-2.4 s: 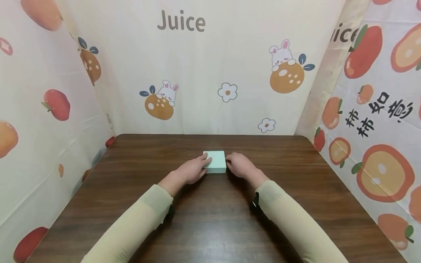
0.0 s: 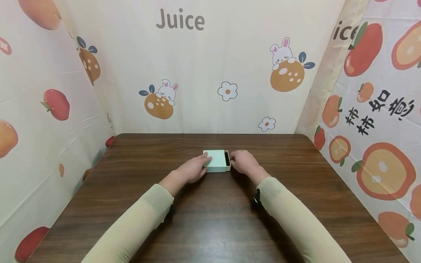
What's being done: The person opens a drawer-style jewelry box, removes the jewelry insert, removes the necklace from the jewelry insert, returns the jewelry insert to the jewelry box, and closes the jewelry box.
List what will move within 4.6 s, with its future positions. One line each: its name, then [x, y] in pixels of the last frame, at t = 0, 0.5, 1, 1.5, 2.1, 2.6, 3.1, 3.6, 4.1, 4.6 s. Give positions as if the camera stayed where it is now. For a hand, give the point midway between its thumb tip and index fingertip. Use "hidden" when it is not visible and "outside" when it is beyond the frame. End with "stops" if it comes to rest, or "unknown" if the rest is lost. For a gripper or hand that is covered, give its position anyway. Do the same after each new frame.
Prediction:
right hand: [233, 162] [237, 162] [240, 162] [242, 162] [243, 163] [245, 163] [247, 163] [248, 161] [244, 153] [240, 157]

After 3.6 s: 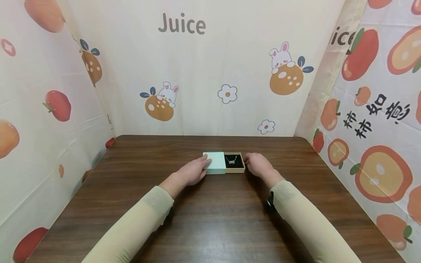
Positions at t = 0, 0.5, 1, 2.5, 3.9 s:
right hand: [248, 163] [244, 155] [239, 159] [241, 157] [245, 153]

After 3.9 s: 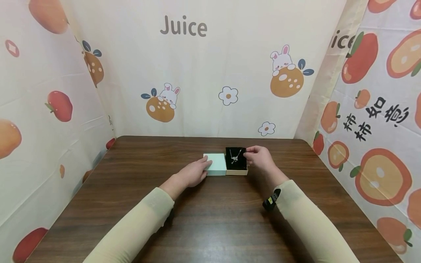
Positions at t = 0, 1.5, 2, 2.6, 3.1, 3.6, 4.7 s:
black jewelry insert: [236, 159] [225, 140] [221, 138] stops
silver pendant necklace: [235, 158] [224, 141] [219, 139] [219, 138] [220, 139] [219, 140] [218, 135]
left hand: [211, 168] [210, 168] [210, 168] [210, 168] [204, 145] [213, 142] [217, 132]
right hand: [245, 154] [236, 135] [232, 133] stops

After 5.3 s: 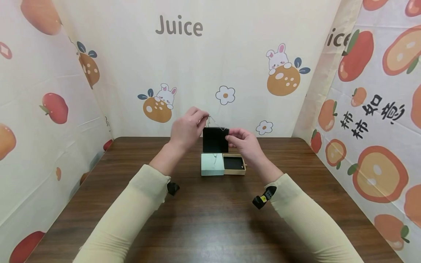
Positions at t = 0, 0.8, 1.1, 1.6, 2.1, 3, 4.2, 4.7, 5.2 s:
silver pendant necklace: [210, 121] [201, 111] [197, 107] [194, 102] [183, 98] [166, 115] [166, 138] [168, 154] [169, 165]
left hand: [208, 117] [194, 96] [189, 89] [184, 83] [180, 83] [167, 103] [163, 130] [165, 146] [164, 161]

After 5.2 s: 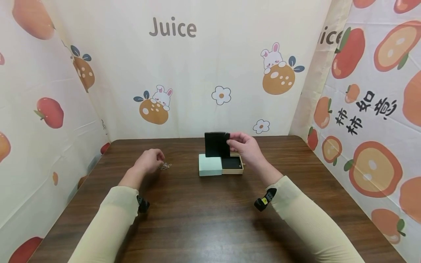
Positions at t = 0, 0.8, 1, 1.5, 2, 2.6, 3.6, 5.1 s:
black jewelry insert: [218, 145] [218, 144] [219, 144] [220, 145] [221, 145] [224, 143] [231, 155] [230, 162]
left hand: [161, 162] [168, 161] [176, 158] [195, 166] [204, 169] stops
right hand: [228, 140] [229, 140] [230, 140] [230, 140] [231, 140] [234, 139] [241, 151] [240, 163]

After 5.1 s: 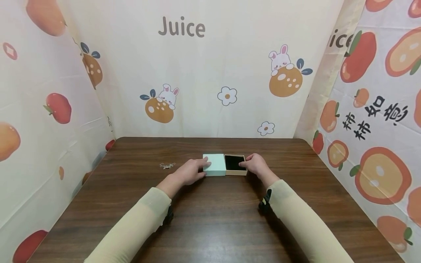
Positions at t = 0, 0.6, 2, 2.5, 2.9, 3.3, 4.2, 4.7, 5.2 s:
black jewelry insert: [235, 163] [235, 163] [232, 163] [232, 163] [230, 163] [229, 163] stops
right hand: [244, 164] [249, 164] [243, 167] [242, 167] [239, 167] [235, 167] [234, 167] stops

